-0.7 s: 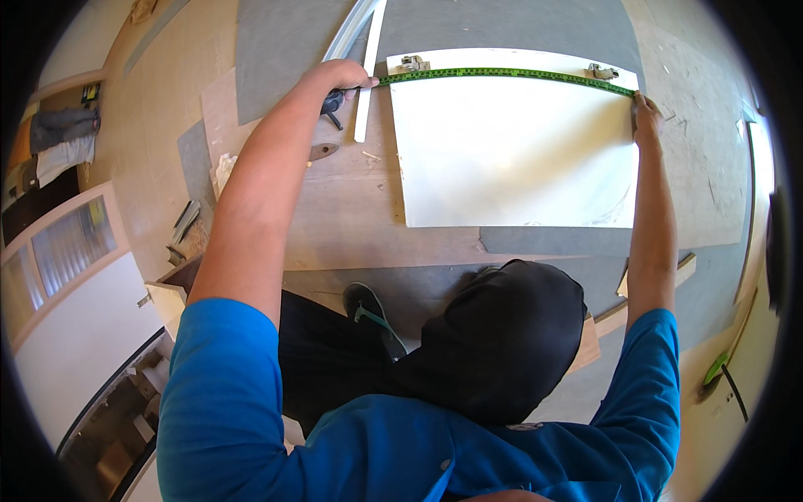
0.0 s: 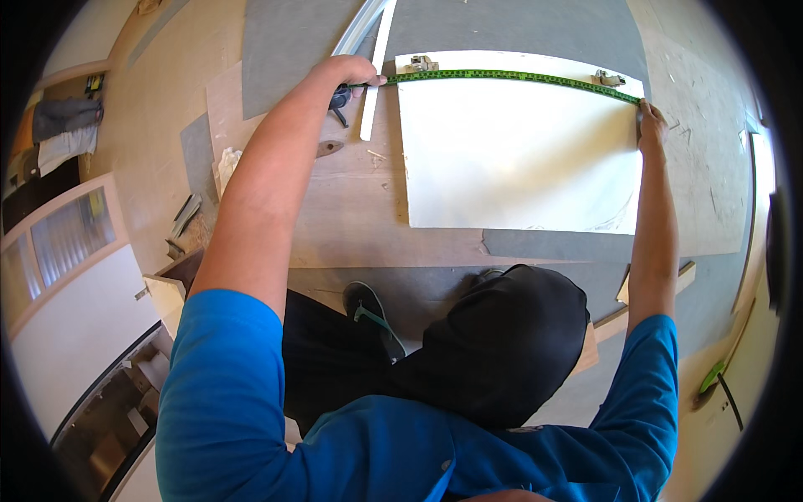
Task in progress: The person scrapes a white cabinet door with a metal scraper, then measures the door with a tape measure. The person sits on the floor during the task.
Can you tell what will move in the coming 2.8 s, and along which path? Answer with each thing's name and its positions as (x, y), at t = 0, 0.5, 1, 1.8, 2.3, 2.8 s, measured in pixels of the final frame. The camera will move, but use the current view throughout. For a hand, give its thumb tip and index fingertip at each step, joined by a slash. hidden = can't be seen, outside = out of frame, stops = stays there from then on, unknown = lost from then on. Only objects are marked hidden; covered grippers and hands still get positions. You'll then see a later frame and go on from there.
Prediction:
black tape measure with green tape: (340, 97) (334, 106) (371, 257) (435, 241) (382, 210) (349, 217)
left hand: (383, 82)/(358, 91) (384, 92)/(355, 106) (400, 261)/(393, 257) (459, 243)/(456, 210) (407, 232)/(405, 227) (394, 279)/(390, 258)
right hand: (641, 96)/(644, 102) (639, 94)/(639, 99) (682, 225)/(679, 223) (565, 251)/(558, 247) (507, 293)/(503, 291) (582, 372)/(577, 362)

